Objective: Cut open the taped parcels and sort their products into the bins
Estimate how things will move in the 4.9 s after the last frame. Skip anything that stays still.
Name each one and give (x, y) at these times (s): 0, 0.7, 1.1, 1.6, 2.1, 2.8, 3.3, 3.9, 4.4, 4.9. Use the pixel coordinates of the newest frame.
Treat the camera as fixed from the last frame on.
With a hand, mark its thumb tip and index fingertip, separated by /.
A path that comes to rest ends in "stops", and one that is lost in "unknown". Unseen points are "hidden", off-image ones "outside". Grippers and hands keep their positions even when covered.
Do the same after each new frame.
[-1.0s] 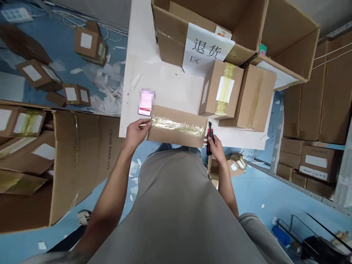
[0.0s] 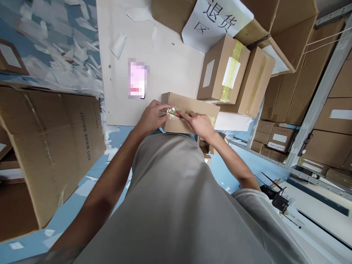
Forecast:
long taped cardboard parcel: (190, 115) (190, 115) (192, 116) (192, 115) (191, 113) (187, 113) (182, 114) (202, 118) (206, 120) (207, 118)
red and black utility knife: (182, 116) (196, 117) (188, 116) (184, 114) (217, 118) (213, 120) (209, 121) (224, 122) (220, 130) (196, 126)
left hand: (169, 117)/(172, 107) (167, 115)/(171, 105) (169, 115)/(171, 106) (169, 115)/(170, 106) (169, 113)/(169, 105) (168, 110)/(163, 104) (154, 109)/(147, 103) (184, 111)/(180, 107) (193, 106)/(194, 98) (192, 106)/(195, 99)
right hand: (185, 119)/(179, 111) (203, 121)/(194, 116) (197, 120)/(186, 113) (189, 117)/(181, 112) (221, 121)/(216, 119) (214, 121)/(209, 118) (211, 118)/(205, 118) (226, 125)/(221, 116) (220, 130)/(216, 122) (195, 127)/(195, 115)

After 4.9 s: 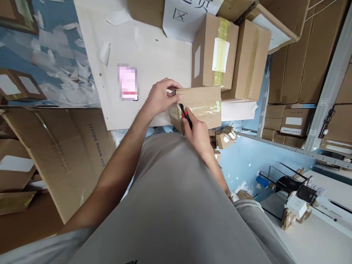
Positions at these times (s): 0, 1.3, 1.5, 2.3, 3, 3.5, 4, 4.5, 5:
long taped cardboard parcel: (198, 108) (197, 110) (202, 109) (200, 105) (199, 104) (198, 106) (176, 110) (201, 109) (199, 107)
red and black utility knife: (186, 117) (213, 125) (230, 118) (221, 110) (219, 107) (226, 129) (203, 110) (224, 114) (195, 110)
left hand: (180, 97)/(182, 90) (178, 96)/(177, 88) (189, 97)/(193, 86) (218, 107)/(216, 104) (218, 107)/(219, 98) (213, 109)/(213, 98) (180, 119)/(173, 100) (185, 113)/(177, 102) (179, 111)/(178, 103)
right hand: (184, 118)/(184, 107) (212, 127)/(211, 114) (229, 119)/(228, 111) (222, 113)/(219, 101) (220, 114)/(219, 102) (226, 129)/(220, 128) (198, 99)/(195, 106) (223, 110)/(219, 115) (198, 112)/(193, 108)

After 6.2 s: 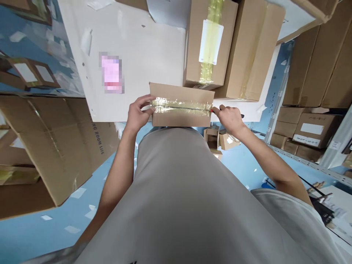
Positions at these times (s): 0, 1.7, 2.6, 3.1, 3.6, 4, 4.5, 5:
red and black utility knife: (213, 111) (210, 115) (164, 121) (162, 123) (163, 130) (176, 146) (213, 124) (213, 119)
left hand: (156, 110)/(155, 98) (165, 108)/(161, 103) (161, 100)/(160, 90) (161, 100)/(160, 91) (162, 103)/(162, 94) (161, 96)/(160, 88) (143, 109)/(143, 95) (178, 107)/(155, 82)
right hand: (219, 113)/(214, 112) (209, 115)/(205, 109) (159, 122)/(165, 113) (159, 126)/(165, 116) (161, 134)/(166, 127) (172, 147)/(177, 137) (210, 124)/(209, 122) (212, 118)/(207, 117)

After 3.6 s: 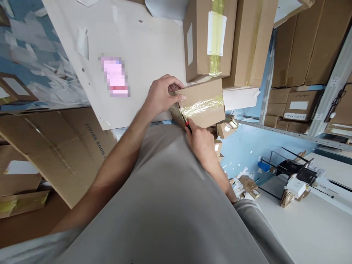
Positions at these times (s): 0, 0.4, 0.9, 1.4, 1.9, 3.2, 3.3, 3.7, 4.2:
red and black utility knife: (186, 123) (205, 135) (236, 111) (253, 103) (253, 93) (246, 103) (243, 109) (257, 111) (242, 100)
left hand: (184, 98)/(183, 89) (182, 91)/(179, 84) (168, 106)/(160, 93) (199, 99)/(174, 79) (200, 98)/(177, 76) (196, 103)/(175, 87) stops
right hand: (186, 127)/(187, 121) (200, 136)/(200, 128) (226, 112)/(222, 110) (228, 105)/(220, 106) (224, 100)/(218, 101) (224, 114)/(220, 110) (224, 120)/(220, 114) (233, 116)/(229, 111) (223, 101)/(219, 96)

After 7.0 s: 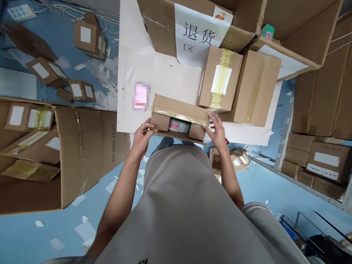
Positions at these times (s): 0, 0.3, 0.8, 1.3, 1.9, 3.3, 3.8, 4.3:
green and pink product box: (179, 126) (179, 126) (179, 126) (179, 126) (179, 126) (193, 117) (198, 106) (208, 107)
right hand: (204, 125)/(207, 116) (214, 106)/(214, 106) (194, 111)/(194, 105) (191, 127)/(189, 116) (198, 138)/(201, 112) (196, 138)/(202, 111) (195, 133)/(207, 113) (203, 129)/(217, 113)

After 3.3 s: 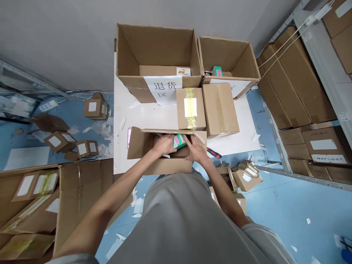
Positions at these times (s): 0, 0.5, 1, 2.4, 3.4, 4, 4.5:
green and pink product box: (178, 142) (172, 131) (179, 130) (199, 124) (188, 127) (188, 123) (195, 122)
left hand: (174, 149)/(174, 140) (170, 127)/(164, 123) (180, 127)/(172, 122) (201, 122)/(193, 119) (191, 124)/(182, 120) (177, 132)/(176, 124) (189, 136)/(185, 123)
right hand: (185, 159)/(184, 134) (177, 154)/(180, 134) (181, 148)/(189, 132) (201, 140)/(205, 128) (194, 145)/(200, 131) (192, 141)/(194, 135) (200, 139)/(200, 134)

